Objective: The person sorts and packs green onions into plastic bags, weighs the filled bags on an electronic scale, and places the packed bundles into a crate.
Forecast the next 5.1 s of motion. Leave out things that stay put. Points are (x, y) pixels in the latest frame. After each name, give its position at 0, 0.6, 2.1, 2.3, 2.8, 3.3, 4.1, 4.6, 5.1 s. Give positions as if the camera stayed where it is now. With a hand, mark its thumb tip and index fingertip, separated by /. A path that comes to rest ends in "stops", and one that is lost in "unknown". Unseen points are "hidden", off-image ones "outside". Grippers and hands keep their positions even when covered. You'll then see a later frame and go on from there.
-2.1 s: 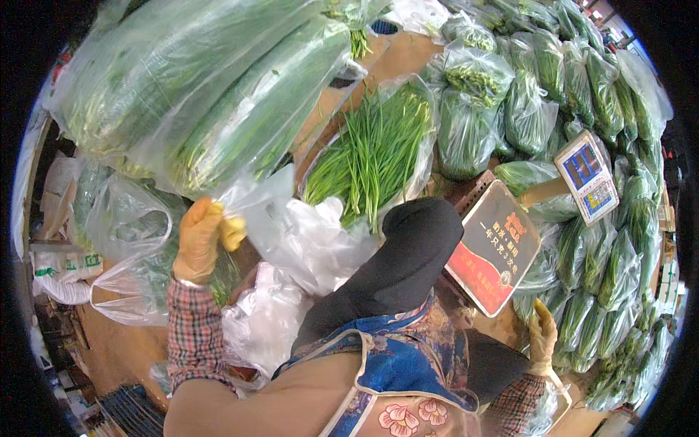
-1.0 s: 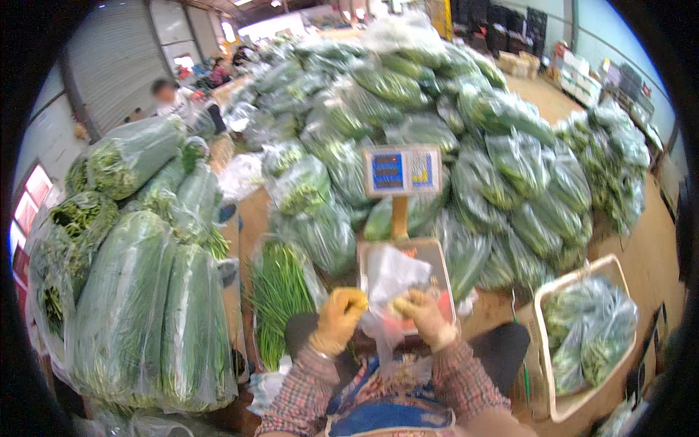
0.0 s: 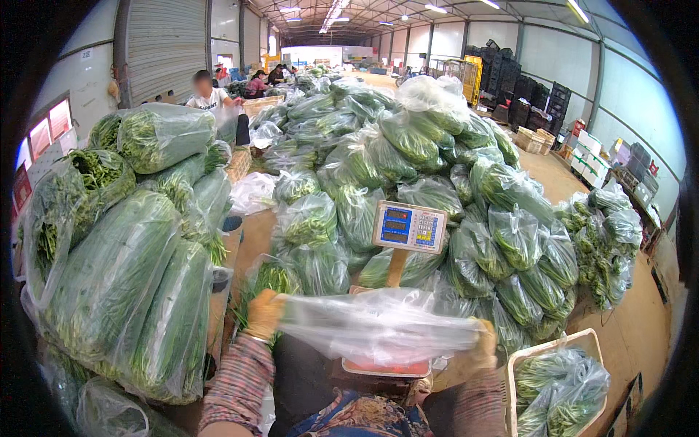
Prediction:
clear plastic bag: (377, 326) (390, 307) (350, 309) (350, 309) (350, 309) (382, 314) (357, 312) stops
small bunch of green onions: hidden hidden (249, 344) (249, 330) (271, 306) (284, 319) (381, 324) stops
left hand: (283, 299)/(281, 301) (331, 255)/(330, 251) (257, 363)/(262, 365) (255, 347)/(263, 346) (287, 335)/(297, 337) (352, 322)/(352, 306) (245, 377)/(244, 376) (243, 372)/(238, 366) (246, 368)/(244, 366)
right hand: (478, 320)/(469, 321) (489, 315)/(491, 301) (306, 334)/(300, 328) (285, 339)/(289, 336) (289, 321)/(291, 324) (338, 343)/(324, 323) (386, 350)/(381, 344) (365, 351)/(360, 346) (359, 355)/(354, 348)

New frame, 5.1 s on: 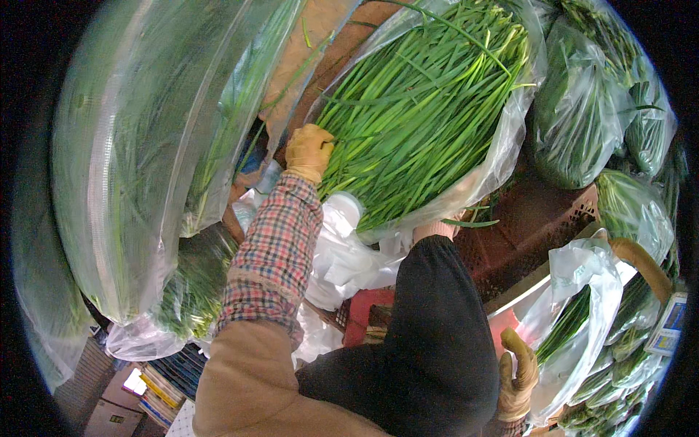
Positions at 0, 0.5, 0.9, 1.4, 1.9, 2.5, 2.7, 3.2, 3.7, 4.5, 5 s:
few loose green onion stalks: hidden hidden hidden hidden hidden hidden (389, 100) (390, 89) (379, 73) (455, 2) (490, 164)
left hand: (329, 144)/(329, 138) (335, 146)/(336, 136) (355, 136)/(350, 129) (341, 18)/(336, 5) (316, 88)/(308, 94) (379, 147)/(376, 135) (382, 136)/(378, 125) (344, 111)/(344, 110) (321, 88)/(323, 88) outside (442, 151)/(467, 165)
right hand: (506, 356)/(514, 337) (504, 353)/(512, 334) (508, 351)/(514, 332) (506, 347)/(513, 328) (502, 347)/(507, 327) (494, 340)/(499, 319) (499, 344)/(505, 324) (498, 340)/(505, 319) (499, 333)/(504, 313) (506, 313)/(511, 285) (505, 129)/(487, 129)

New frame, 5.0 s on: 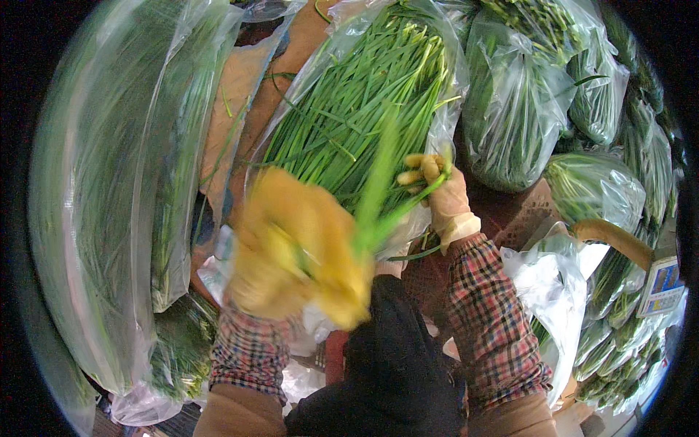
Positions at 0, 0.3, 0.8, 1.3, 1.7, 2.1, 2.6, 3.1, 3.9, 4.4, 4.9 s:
few loose green onion stalks: (399, 208) (394, 203) (394, 195) (392, 198) (394, 197) (407, 208) (390, 178) (408, 99) hidden hidden hidden
medium bunch of green onions: hidden hidden hidden hidden hidden hidden hidden hidden (426, 121) (352, 122) (405, 132)
large open bag of green onions: (360, 126) (360, 126) (360, 126) (360, 126) (360, 126) (360, 126) (360, 126) (360, 126) (378, 132) (380, 148) (371, 156)
left hand: (268, 271)/(312, 262) (243, 33)/(254, 22) (286, 83)/(290, 60) (369, 225)/(368, 177) (371, 226)/(377, 203) (373, 232)/(384, 207) (367, 208)/(369, 189) (397, 124)/(383, 86) (423, 147)/(415, 113) (373, 135)/(364, 110) (407, 170)/(408, 143)
right hand: (427, 153)/(411, 157) (422, 176)/(410, 181) (412, 180)/(404, 176) (395, 185)/(388, 179) (441, 174)/(445, 157) (431, 206)/(435, 204) (465, 250)/(464, 218) (421, 204)/(420, 180) (467, 178)/(489, 153) (478, 165)/(485, 150) (499, 75)/(467, 61)

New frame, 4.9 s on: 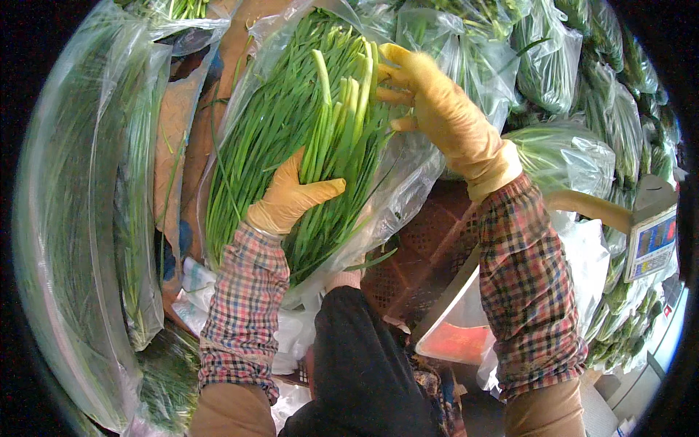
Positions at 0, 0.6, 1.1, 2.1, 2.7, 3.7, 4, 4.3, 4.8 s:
clear plastic bag: (579, 268) (579, 268) (579, 268) (579, 268) (563, 356) (522, 336) stops
medium bunch of green onions: (331, 142) (435, 164) (341, 151) (588, 268) (499, 259) (516, 357) stops
stack of white plastic bags: (199, 295) (199, 295) (199, 295) (199, 295) (199, 295) (219, 396) (224, 364) (197, 403) (197, 403)
large open bag of green onions: (311, 147) (311, 147) (311, 147) (311, 147) (311, 147) (276, 190) (274, 191) (277, 186) (285, 190)
left hand: (340, 181)/(341, 152) (372, 292)/(362, 245) (343, 231)/(384, 211) (472, 305)/(474, 252) (554, 263)/(560, 251) (289, 305)/(274, 281) (278, 334)/(270, 324) (257, 290)/(256, 284) (269, 275)/(228, 254)
right hand: (411, 62)/(387, 55) (559, 105)/(542, 79) (379, 300)/(351, 282) (509, 378)/(499, 337) (524, 312)/(544, 295) (297, 323)/(295, 281) (324, 295)/(329, 256) (326, 292)/(330, 261) (319, 289)/(329, 273)

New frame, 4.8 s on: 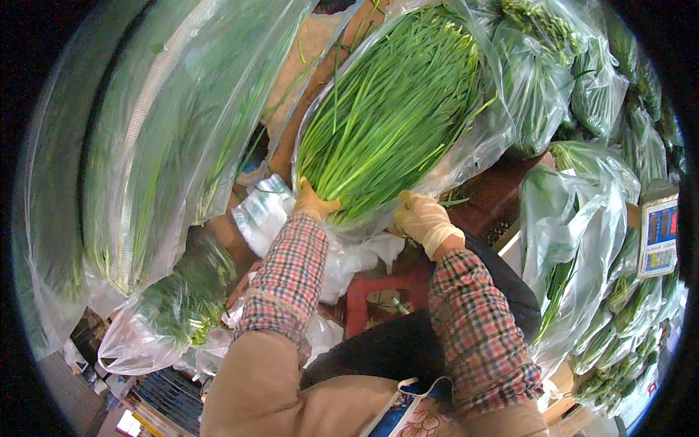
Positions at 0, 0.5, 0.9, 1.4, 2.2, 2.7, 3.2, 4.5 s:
large bunch of green onions: (360, 153) (369, 152) (371, 153) (408, 146) (420, 146) (410, 149) (425, 144) outside
left hand: (337, 206)/(302, 178) (343, 213)/(316, 193) (349, 211)/(341, 198) (412, 243)/(394, 236) (390, 155)/(411, 162) (385, 169)/(396, 174) (393, 152)/(417, 165) (578, 370)/(610, 337)
right hand: (397, 212)/(405, 204) (395, 216)/(403, 203) (380, 219)/(396, 206) (397, 209)/(388, 207) (389, 215)/(398, 206) (418, 179)/(396, 184) (401, 189)/(392, 180) (528, 404)/(592, 398)

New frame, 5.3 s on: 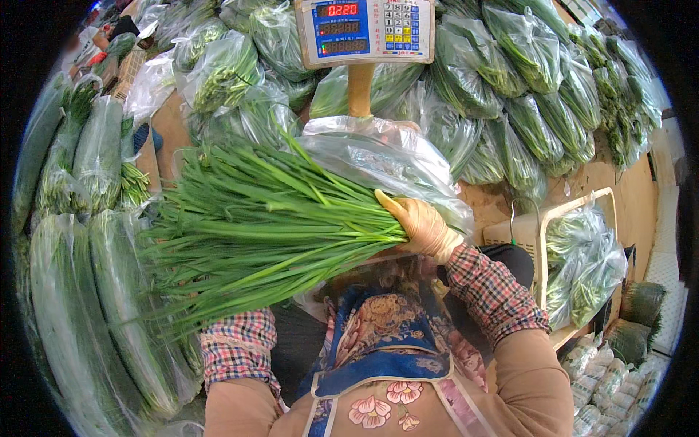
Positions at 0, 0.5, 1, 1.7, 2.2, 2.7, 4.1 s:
clear plastic bag: (377, 169) (372, 161) (318, 196) (378, 170) (362, 150) (338, 174) (362, 164)
large bunch of green onions: (278, 229) (281, 212) (337, 201) (381, 188) (346, 173) (336, 203) (355, 183)
left hand: (175, 176)/(185, 152) (169, 180)/(177, 156) (141, 204)/(144, 177) (276, 196)/(257, 169) (182, 105)/(197, 82) (178, 145)/(170, 126) (203, 115)/(221, 99)
right hand: (388, 235)/(379, 188) (400, 227)/(390, 179) (432, 210)/(439, 181) (467, 163)/(468, 152) (522, 183)/(530, 159) (498, 218)/(502, 203) (492, 104)/(481, 93)

